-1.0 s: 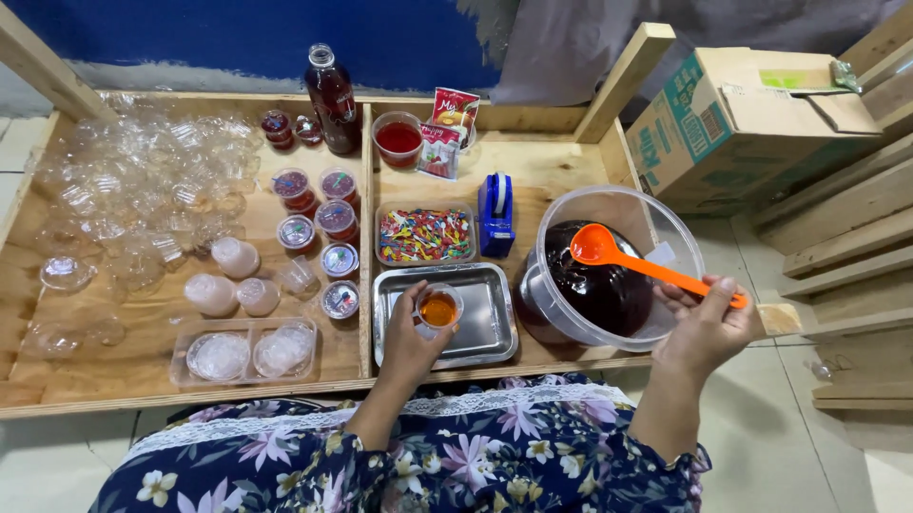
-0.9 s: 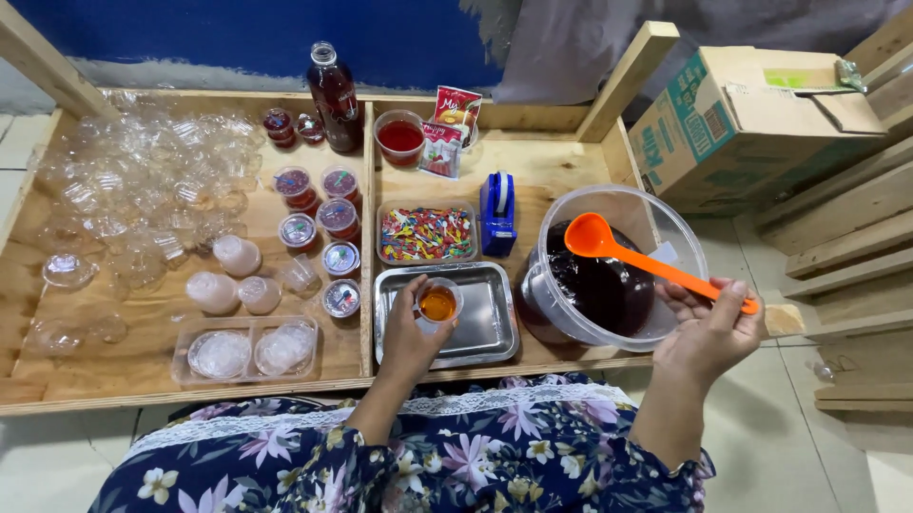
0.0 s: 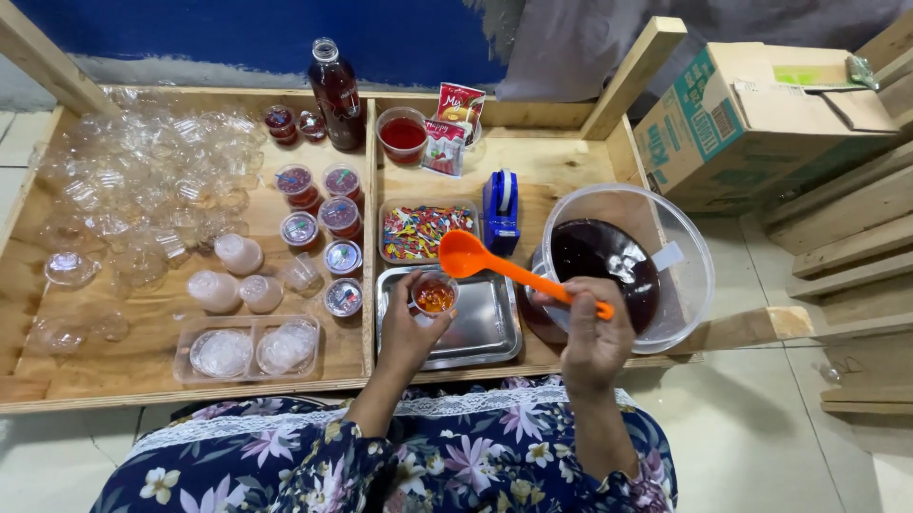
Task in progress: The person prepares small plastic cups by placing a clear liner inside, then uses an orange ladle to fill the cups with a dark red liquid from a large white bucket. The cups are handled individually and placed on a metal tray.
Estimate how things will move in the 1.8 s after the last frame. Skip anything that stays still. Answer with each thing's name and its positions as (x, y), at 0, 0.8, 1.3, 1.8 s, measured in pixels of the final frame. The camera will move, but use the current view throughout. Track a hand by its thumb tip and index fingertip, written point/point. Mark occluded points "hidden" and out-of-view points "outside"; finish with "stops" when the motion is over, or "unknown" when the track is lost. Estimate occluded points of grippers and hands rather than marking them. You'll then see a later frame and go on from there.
orange plastic ladle: (514, 272) (637, 271) (648, 265) (510, 285)
small clear plastic cup: (434, 296) (443, 318) (445, 300) (435, 297)
left hand: (456, 315)/(418, 271) (463, 336)/(429, 293) (463, 325)/(429, 272) (455, 317)/(424, 269)
right hand: (573, 291)/(555, 293) (677, 269)/(673, 271) (755, 287)/(732, 285) (573, 300)/(551, 305)

